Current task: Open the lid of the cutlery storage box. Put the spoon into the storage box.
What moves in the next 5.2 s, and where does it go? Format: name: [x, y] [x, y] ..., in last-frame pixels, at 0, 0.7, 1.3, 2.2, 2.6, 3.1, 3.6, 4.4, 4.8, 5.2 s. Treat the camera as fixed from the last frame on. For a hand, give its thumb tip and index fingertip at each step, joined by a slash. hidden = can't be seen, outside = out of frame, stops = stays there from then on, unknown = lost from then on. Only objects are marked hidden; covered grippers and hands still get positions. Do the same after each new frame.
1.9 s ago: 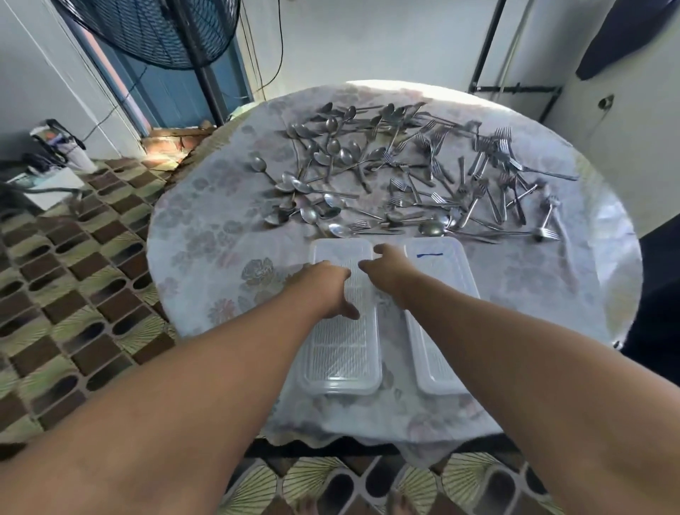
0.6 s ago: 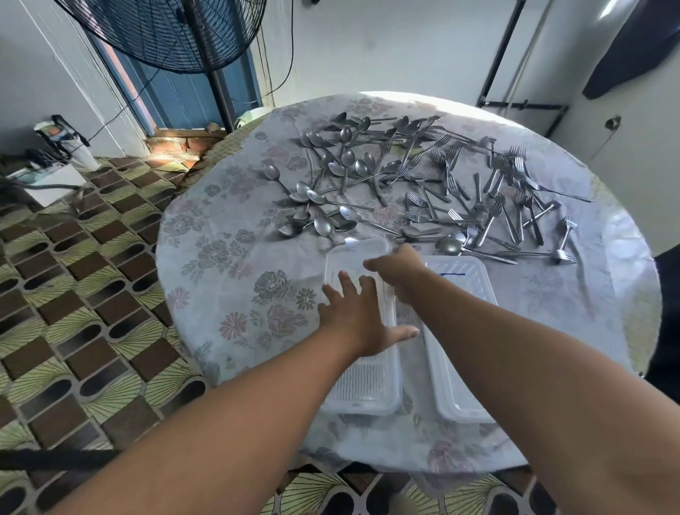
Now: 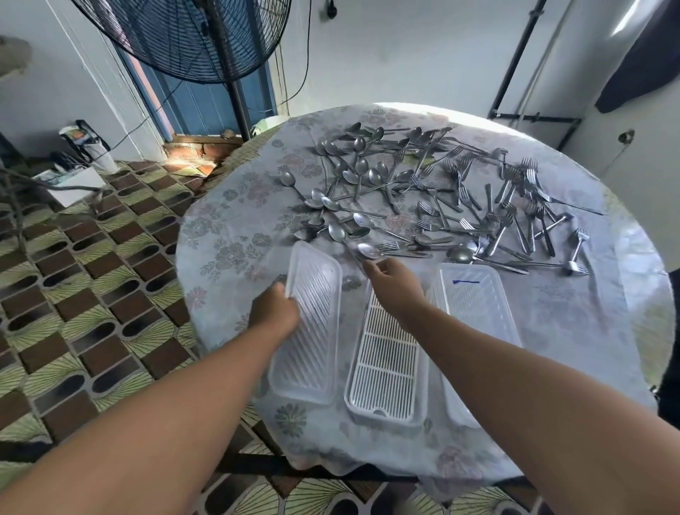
clear ribbed plastic lid: [308, 323] [323, 330] [323, 330] [323, 330] [323, 330] [323, 330] [323, 330] hidden hidden hidden
clear ribbed plastic lid: [481, 340] [481, 340] [478, 349] [475, 341] [474, 339] [403, 299] [298, 335] [318, 346] stops
left hand: [289, 298]/[287, 301] [439, 300]/[427, 299] [500, 354]/[467, 313] [541, 355]/[471, 295] [529, 329]/[464, 291] [398, 253]/[382, 257] [272, 304]/[268, 298] [312, 246]/[307, 253] [307, 231]/[299, 231] [297, 243]/[295, 243]
right hand: [367, 260]/[371, 277] [460, 266]/[459, 268] [474, 275]/[489, 272] [479, 274]/[499, 291] [496, 248]/[486, 273] [455, 239]/[450, 255] [336, 256]/[339, 264] [337, 239]/[340, 238] [341, 241]/[343, 244] [347, 254]/[353, 250]

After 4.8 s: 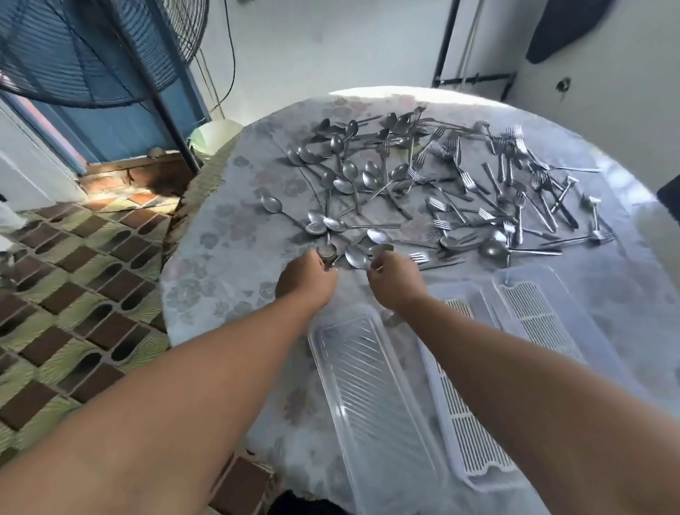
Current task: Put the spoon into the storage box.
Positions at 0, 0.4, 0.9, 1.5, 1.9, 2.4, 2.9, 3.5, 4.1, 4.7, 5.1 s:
bunch of steel spoons: hidden hidden [343, 235] [338, 241] [359, 209] [374, 246] [355, 226] [327, 236] [347, 220] [355, 232] [352, 226]
bunch of steel spoons: hidden hidden hidden [312, 222] [326, 229] [324, 221] [297, 198] [277, 207] [289, 220] [290, 233] [295, 226]
left hand: [331, 270]/[320, 271] [314, 280]/[309, 280] [299, 247]/[299, 248] [300, 218]/[312, 216] [317, 235]/[332, 231] [330, 233]/[341, 229] [303, 201]/[297, 207] [294, 210]/[281, 218] [286, 210]/[284, 209] [299, 236]/[286, 233] [300, 220]/[289, 225]
right hand: [373, 270]/[374, 272] [377, 281]/[379, 273] [353, 252]/[356, 241] [346, 241]/[344, 237] [359, 219]/[360, 220] [371, 259]/[371, 265] [354, 237]/[356, 237] [328, 249]/[336, 249] [349, 235]/[358, 245] [358, 245]/[362, 232] [363, 241]/[364, 230]

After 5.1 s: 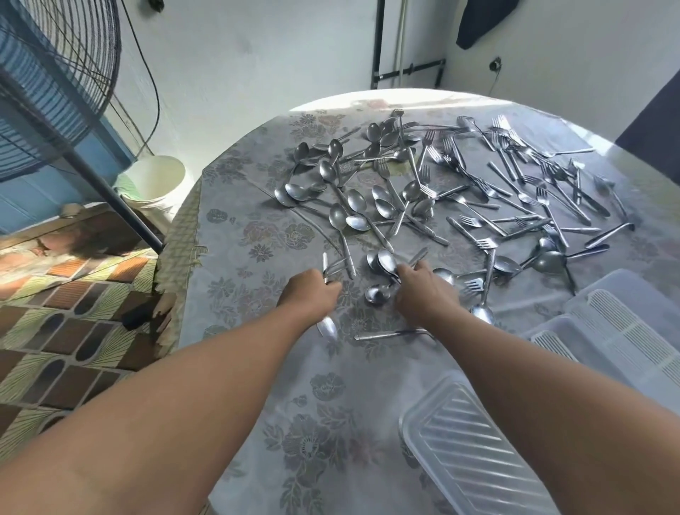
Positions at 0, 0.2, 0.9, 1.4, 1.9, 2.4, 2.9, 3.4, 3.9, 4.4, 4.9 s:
bunch of steel spoons: [396, 275] [390, 277] [451, 279] [610, 375] [583, 405] [590, 416] [604, 429] [625, 427] outside stops
bunch of steel spoons: [326, 293] [325, 284] [409, 303] [571, 389] [588, 401] [592, 388] [615, 402] [655, 376] outside [659, 397] [648, 423]
left hand: [331, 284]/[320, 295] [332, 273]/[322, 284] [390, 291]/[390, 292] [531, 351]/[529, 364] [542, 376]/[547, 395] [547, 370]/[547, 386] [560, 367]/[551, 383] [587, 338]/[586, 346] [662, 411]/[655, 381] [620, 403]/[617, 399] [584, 374]/[622, 398]
right hand: [411, 289]/[403, 273] [403, 283]/[403, 281] [438, 281]/[437, 285] [567, 366]/[565, 369] [552, 394]/[553, 401] [558, 396]/[563, 380] [574, 429]/[577, 434] [592, 388]/[562, 380] [598, 380]/[611, 387] [574, 358]/[576, 358] [577, 394]/[562, 381]

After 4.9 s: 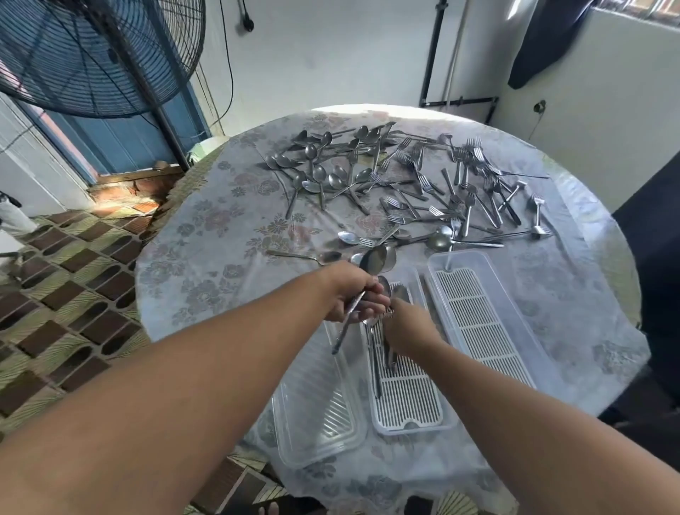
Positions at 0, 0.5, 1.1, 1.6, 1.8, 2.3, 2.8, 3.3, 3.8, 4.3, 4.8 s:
bunch of steel spoons: [378, 342] [378, 342] [390, 341] [389, 339] [390, 338] [392, 330] [391, 327] [386, 329] [398, 309] stops
bunch of steel spoons: [361, 290] [385, 295] [396, 311] [389, 311] [393, 311] [393, 312] [394, 312] [386, 319] [410, 307] [410, 307] hidden
left hand: [370, 281]/[379, 294] [396, 286]/[399, 297] [388, 291]/[377, 300] [387, 308]/[383, 291] [383, 328]/[381, 309] [375, 325]/[380, 302] [381, 314]/[383, 291] [380, 277]/[377, 271] [337, 236]/[338, 240] [311, 242]/[308, 246] [386, 281]/[390, 281]
right hand: [392, 318]/[391, 312] [402, 290]/[391, 290] [404, 303]/[397, 306] [392, 320]/[397, 285] [391, 328]/[382, 301] [390, 319]/[393, 294] [392, 320]/[402, 282] [389, 296]/[388, 283] [346, 241]/[343, 239] [321, 239]/[321, 239] [388, 309]/[399, 313]

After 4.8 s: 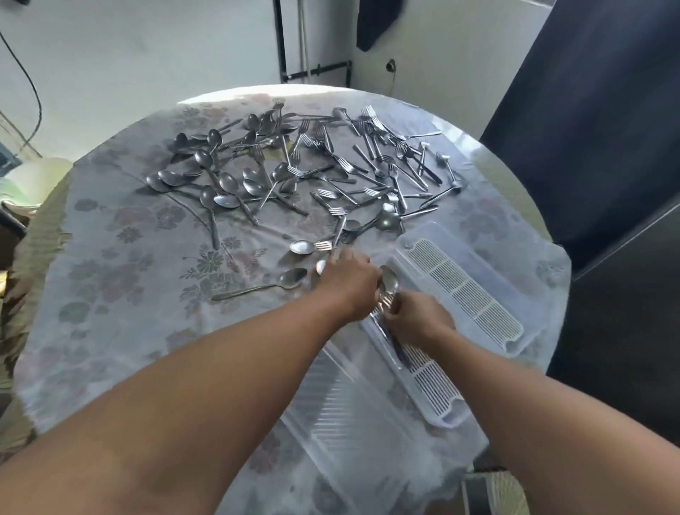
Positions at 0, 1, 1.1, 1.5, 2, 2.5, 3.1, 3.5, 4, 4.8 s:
bunch of steel spoons: hidden hidden hidden [281, 286] [266, 247] [275, 245] [273, 241] [287, 230] [256, 214] [212, 212]
bunch of steel spoons: hidden hidden hidden hidden hidden hidden hidden [359, 218] [323, 203] [269, 193]
left hand: [380, 283]/[378, 281] [300, 244]/[298, 246] [279, 259]/[278, 259] [269, 289]/[266, 284] [268, 246]/[274, 256] [278, 243]/[289, 256] [288, 233]/[284, 247] [290, 224]/[284, 226] [251, 202]/[256, 210] [216, 209]/[216, 214]
right hand: [387, 310]/[395, 308] [315, 250]/[315, 247] [300, 253]/[300, 250] [306, 257]/[308, 253] [326, 262]/[318, 261] [340, 252]/[327, 246] [333, 229]/[327, 228] [364, 220]/[367, 218] [323, 206]/[325, 219] [262, 196]/[276, 194]

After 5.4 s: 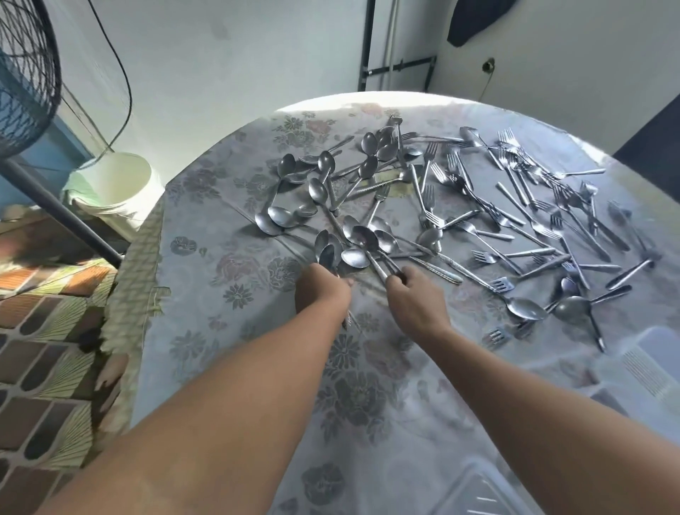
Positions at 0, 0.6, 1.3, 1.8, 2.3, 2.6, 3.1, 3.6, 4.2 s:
bunch of steel spoons: [333, 276] [317, 271] [425, 330] [607, 452] [592, 473] [594, 473] [590, 471] [611, 468] [614, 467]
bunch of steel spoons: [387, 262] [373, 264] [468, 324] [672, 456] [649, 475] [649, 477] [639, 472] [653, 505] outside
left hand: [347, 279]/[331, 283] [316, 275]/[314, 269] [428, 317]/[444, 326] [612, 456]/[644, 454] [609, 475]/[594, 475] [604, 469]/[605, 484] [596, 465]/[607, 486] [618, 464]/[629, 479] [629, 457]/[568, 439]
right hand: [395, 276]/[395, 289] [387, 280]/[392, 278] [459, 335]/[462, 344] [662, 467]/[669, 478] [650, 512]/outside [646, 503]/[647, 514] [657, 503]/[634, 496] [660, 471]/[628, 455] outside/[666, 502]

